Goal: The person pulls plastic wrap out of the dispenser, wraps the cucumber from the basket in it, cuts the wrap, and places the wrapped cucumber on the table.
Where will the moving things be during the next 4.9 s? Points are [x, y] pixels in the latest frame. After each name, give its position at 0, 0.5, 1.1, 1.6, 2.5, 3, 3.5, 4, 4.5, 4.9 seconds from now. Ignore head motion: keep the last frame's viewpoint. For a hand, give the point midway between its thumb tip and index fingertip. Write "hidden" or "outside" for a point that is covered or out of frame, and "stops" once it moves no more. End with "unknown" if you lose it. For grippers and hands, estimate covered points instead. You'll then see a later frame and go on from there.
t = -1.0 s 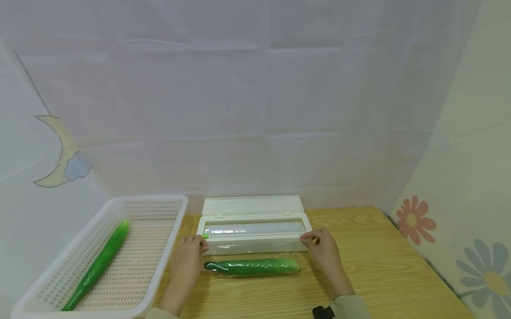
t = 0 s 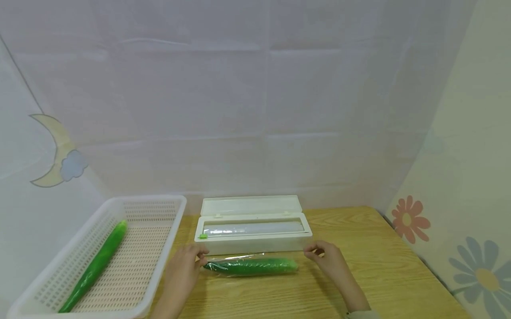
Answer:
left hand: [211, 261] [211, 273] [210, 281] [209, 283] [212, 270] [221, 265] [224, 271] [227, 272] stops
right hand: [310, 254] [313, 263] [313, 270] [312, 274] [309, 259] [296, 261] [294, 263] [296, 262] [295, 263] [293, 263]

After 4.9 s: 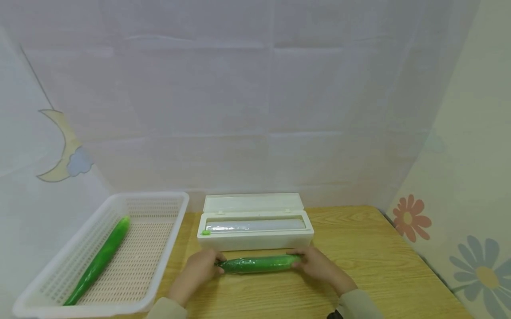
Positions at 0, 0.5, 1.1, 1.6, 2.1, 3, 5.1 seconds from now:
green cucumber: [258, 264] [257, 265] [258, 266] [259, 265] [261, 264] [268, 262] [379, 278]
clear plastic wrap sheet: [258, 264] [257, 265] [257, 266] [259, 265] [260, 263] [267, 262] [376, 277]
left hand: [230, 270] [229, 270] [229, 269] [230, 270] [232, 271] [238, 261] [341, 262]
right hand: [294, 261] [294, 262] [295, 263] [296, 262] [299, 262] [308, 261] unknown

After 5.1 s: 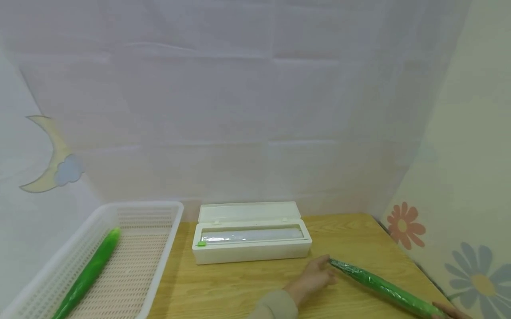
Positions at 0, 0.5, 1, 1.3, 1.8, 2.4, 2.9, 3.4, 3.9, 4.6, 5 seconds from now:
green cucumber: [386, 289] [390, 285] [390, 289] [404, 296] stops
clear plastic wrap sheet: [386, 289] [390, 285] [390, 289] [404, 296] stops
left hand: [340, 270] [340, 265] [340, 265] [338, 263] [334, 267] [304, 262] [274, 254] [241, 241] [221, 241] [216, 243] [216, 243]

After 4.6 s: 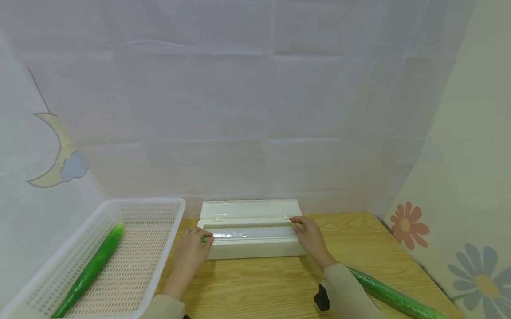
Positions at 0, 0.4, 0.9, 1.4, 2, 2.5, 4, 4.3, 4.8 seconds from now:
clear plastic wrap sheet: [252, 233] [252, 233] [252, 231] [253, 230] [253, 226] [254, 223] [254, 219] stops
left hand: [217, 240] [217, 240] [218, 242] [216, 235] [217, 227] [218, 218] [218, 204] [218, 202] [217, 199]
right hand: [296, 225] [295, 227] [299, 221] [300, 219] [300, 217] [300, 214] [302, 202] [302, 200] [303, 198]

